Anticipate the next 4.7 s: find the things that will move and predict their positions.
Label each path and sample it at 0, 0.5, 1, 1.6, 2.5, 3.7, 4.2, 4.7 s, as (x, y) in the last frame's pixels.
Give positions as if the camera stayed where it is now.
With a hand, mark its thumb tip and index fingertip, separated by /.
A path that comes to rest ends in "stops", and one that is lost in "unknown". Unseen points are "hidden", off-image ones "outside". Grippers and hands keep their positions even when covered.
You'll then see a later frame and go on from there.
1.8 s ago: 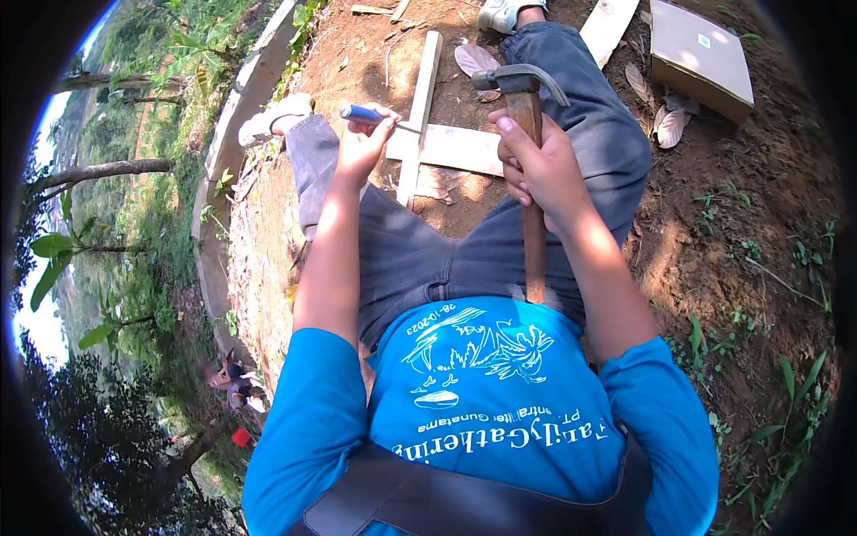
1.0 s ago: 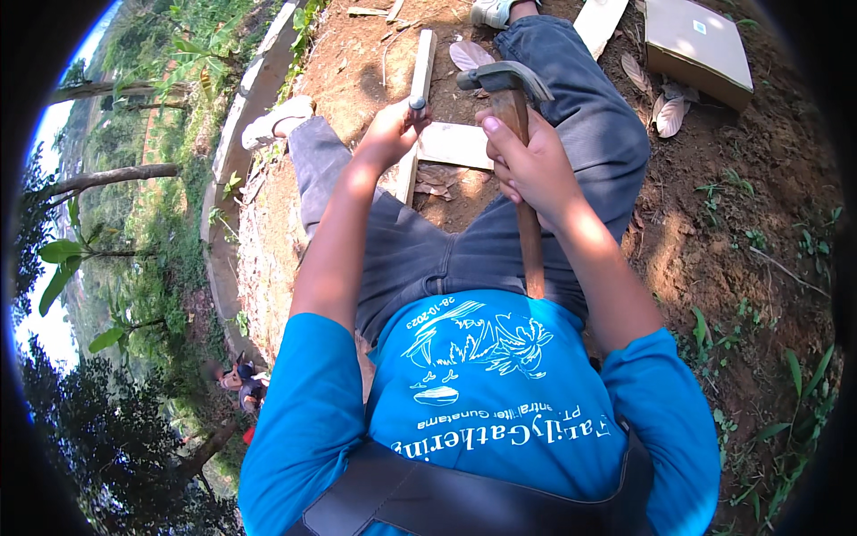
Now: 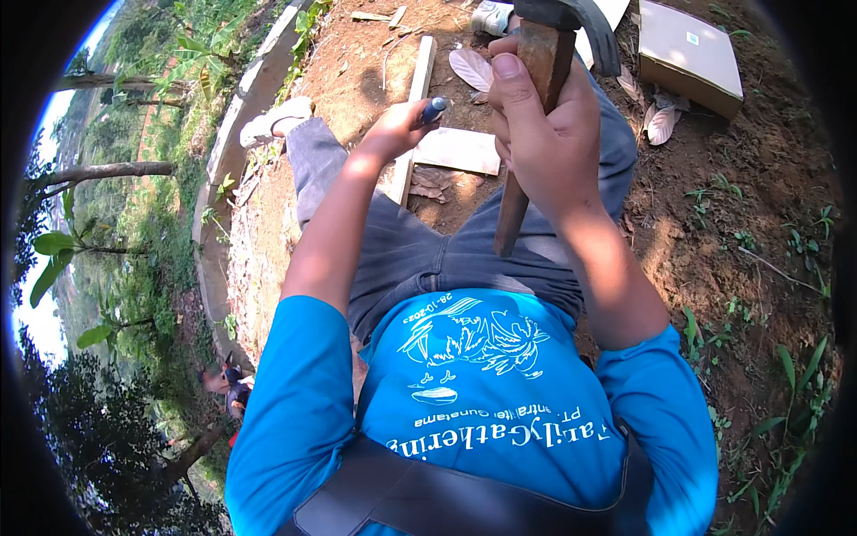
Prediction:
claw hammer with wooden handle: (538, 100) (492, 160) (517, 105) (492, 113) (518, 151) (490, 112) (433, 93) (401, 10)
blue-handled chisel: (427, 117) (433, 112) (427, 115) (427, 115) (383, 122) (384, 104) (407, 97) (403, 101)
left hand: (436, 127)/(441, 108) (439, 126)/(444, 111) (430, 124)/(438, 115) (434, 122)/(442, 107) (397, 121)/(391, 115) (402, 89)/(400, 107) (421, 82)/(420, 87) (415, 92)/(417, 103)
right hand: (497, 66)/(487, 65) (460, 120)/(464, 124) (471, 89)/(470, 92) (449, 95)/(455, 99) (498, 119)/(493, 126) (449, 100)/(447, 77) (385, 89)/(395, 77) outside

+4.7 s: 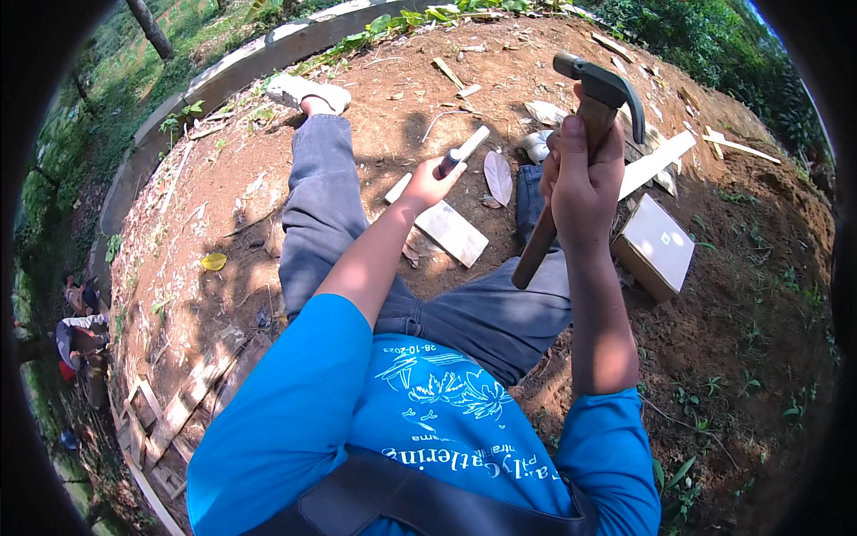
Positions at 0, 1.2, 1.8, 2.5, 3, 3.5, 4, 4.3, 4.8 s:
claw hammer with wooden handle: (578, 154) (521, 213) (545, 246) (532, 248) (543, 258) (530, 255) (530, 256) (530, 257) (538, 264)
blue-handled chisel: (447, 167) (457, 171) (409, 149) (448, 174) (461, 233) (418, 152) (419, 155) (416, 156) (421, 166)
left hand: (463, 169)/(454, 177) (474, 176)/(469, 177) (423, 131)/(413, 146) (467, 172)/(457, 182) (465, 243)/(468, 235) (435, 131)/(426, 150) (437, 138)/(431, 156) (432, 139)/(426, 157) (441, 150)/(434, 165)
right hand: (570, 119)/(564, 119) (497, 179)/(507, 173) (536, 219)/(528, 210) (526, 218)/(516, 212) (541, 227)/(535, 216) (529, 224)/(520, 214) (529, 225)/(520, 215) (530, 226)/(520, 216) (539, 234)/(529, 225)

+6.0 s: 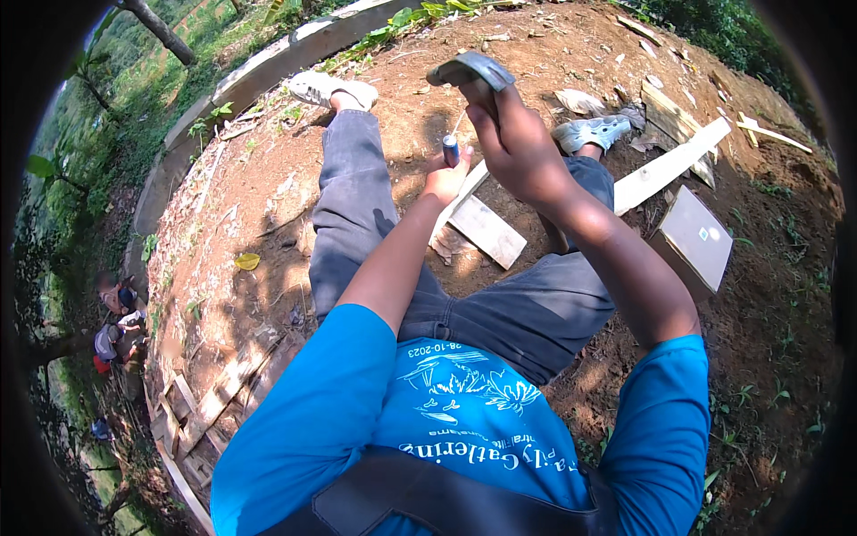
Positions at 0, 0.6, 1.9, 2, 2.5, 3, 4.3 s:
claw hammer with wooden handle: (509, 141) (514, 125) (563, 239) (571, 243) (561, 239) (567, 249) (559, 249)
blue-handled chisel: (451, 158) (447, 156) (499, 221) (495, 224) (471, 189) (547, 222) (536, 228)
narrow wooden stick: (458, 194) (458, 194) (458, 194) (458, 194) (458, 194) (468, 177) (460, 181)
left hand: (468, 154)/(465, 168) (464, 146)/(462, 167) (512, 223)/(503, 221) (514, 227)/(500, 225) (500, 187)/(485, 198) (455, 241)/(431, 196) (428, 239)/(416, 199)
right hand: (473, 111)/(483, 96) (471, 90)/(480, 85) (561, 199)/(551, 184) (573, 210)/(563, 191) (558, 208)/(562, 196) (562, 213)/(574, 202) (552, 216)/(557, 206)

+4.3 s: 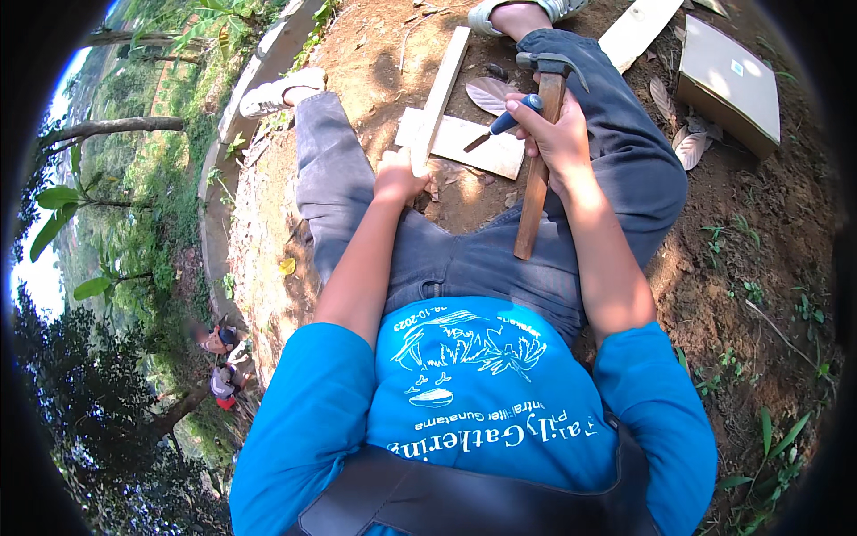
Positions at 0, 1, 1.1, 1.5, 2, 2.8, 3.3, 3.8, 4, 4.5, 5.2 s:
claw hammer with wooden handle: (544, 137) (436, 109) (435, 109) (433, 111) (434, 97) (449, 104) (458, 95) (461, 95) (460, 97) (500, 75) (424, 56)
blue-handled chisel: (503, 123) (401, 99) (400, 99) (399, 100) (407, 96) (423, 91) (425, 88) (414, 87) (410, 91) (419, 76) (404, 92)
narrow wooden stick: (437, 105) (321, 176) stops
left hand: (430, 176)/(401, 143) (414, 109)/(417, 104) (411, 110)/(414, 104) (409, 112)/(411, 105) (422, 101)/(424, 88) (445, 94)/(438, 77) (446, 88)/(435, 80) (429, 83)/(416, 69) (423, 88)/(413, 79) (432, 82)/(422, 71) (422, 87)/(410, 77)
right hand: (510, 102)/(521, 86) (386, 101)/(412, 94) (383, 101)/(410, 91) (387, 99)/(403, 84) (393, 94)/(399, 81) (398, 84)/(403, 71) (406, 82)/(411, 72) (410, 78)/(415, 71) (413, 84)/(416, 73) (439, 44)/(436, 33) (353, 53)/(364, 38)

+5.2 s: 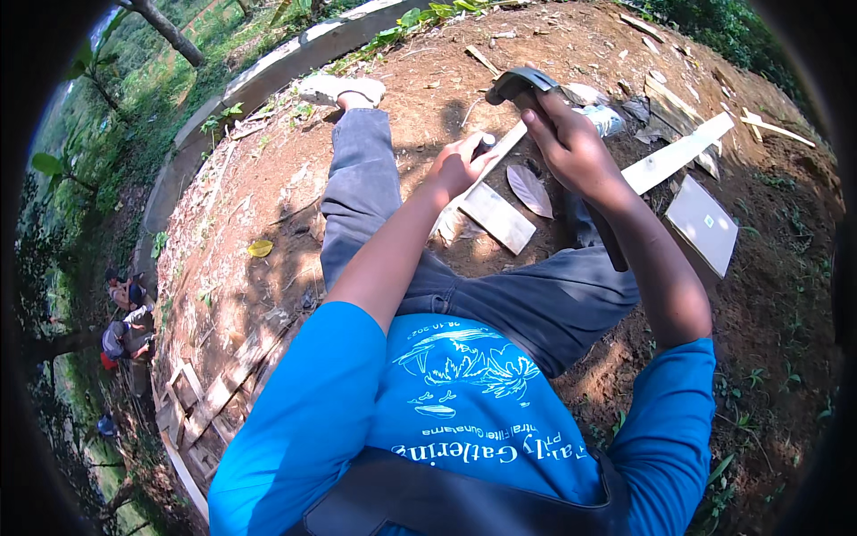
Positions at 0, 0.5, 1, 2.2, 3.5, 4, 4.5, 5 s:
claw hammer with wooden handle: (562, 147) (561, 127) (550, 128) (542, 181) (537, 142) (531, 145) (555, 187) (564, 237)
blue-handled chisel: (478, 150) (471, 149) (473, 149) (476, 152) (475, 149) (468, 146) (450, 145) (404, 141)
left hand: (495, 155)/(488, 142) (491, 154)/(481, 141) (488, 152)/(479, 139) (496, 157)/(486, 141) (493, 156)/(482, 141) (484, 152)/(474, 134) (456, 136)/(451, 132) (389, 122)/(394, 129)
right hand: (526, 114)/(528, 107) (530, 101)/(536, 86) (524, 100)/(530, 84) (509, 150)/(515, 128) (508, 118)/(519, 98) (493, 116)/(503, 105) (541, 145)/(541, 138) (563, 203)/(558, 194)

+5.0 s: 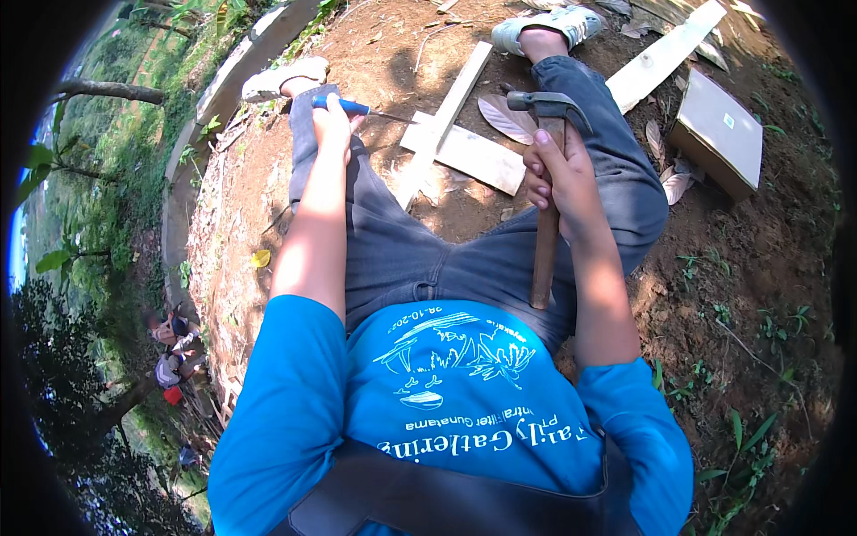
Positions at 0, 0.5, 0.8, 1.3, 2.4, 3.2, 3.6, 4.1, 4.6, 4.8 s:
claw hammer with wooden handle: (550, 174) (560, 177) (558, 178) (553, 178) (528, 174) (505, 93) (505, 95) (506, 39) (504, 101) (493, 48)
blue-handled chisel: (356, 109) (413, 101) (415, 100) (417, 102) (419, 106) (454, 87) (455, 85) (432, 92) (444, 90) (435, 91)
left hand: (332, 95)/(342, 100) (412, 92)/(411, 88) (416, 94)/(414, 88) (426, 97)/(421, 91) (434, 107)/(423, 97) (473, 93)/(459, 78) (473, 98)/(460, 81) (451, 98)/(439, 90) (460, 98)/(451, 85) (450, 98)/(440, 87)
right hand: (537, 134)/(532, 122) (555, 134)/(547, 128) (552, 137)/(544, 128) (546, 139)/(538, 121) (503, 133)/(501, 117) (465, 58)/(463, 48) (471, 50)/(471, 35) (463, 20)/(458, 9) (453, 77)/(467, 54) (439, 20)/(443, 12)

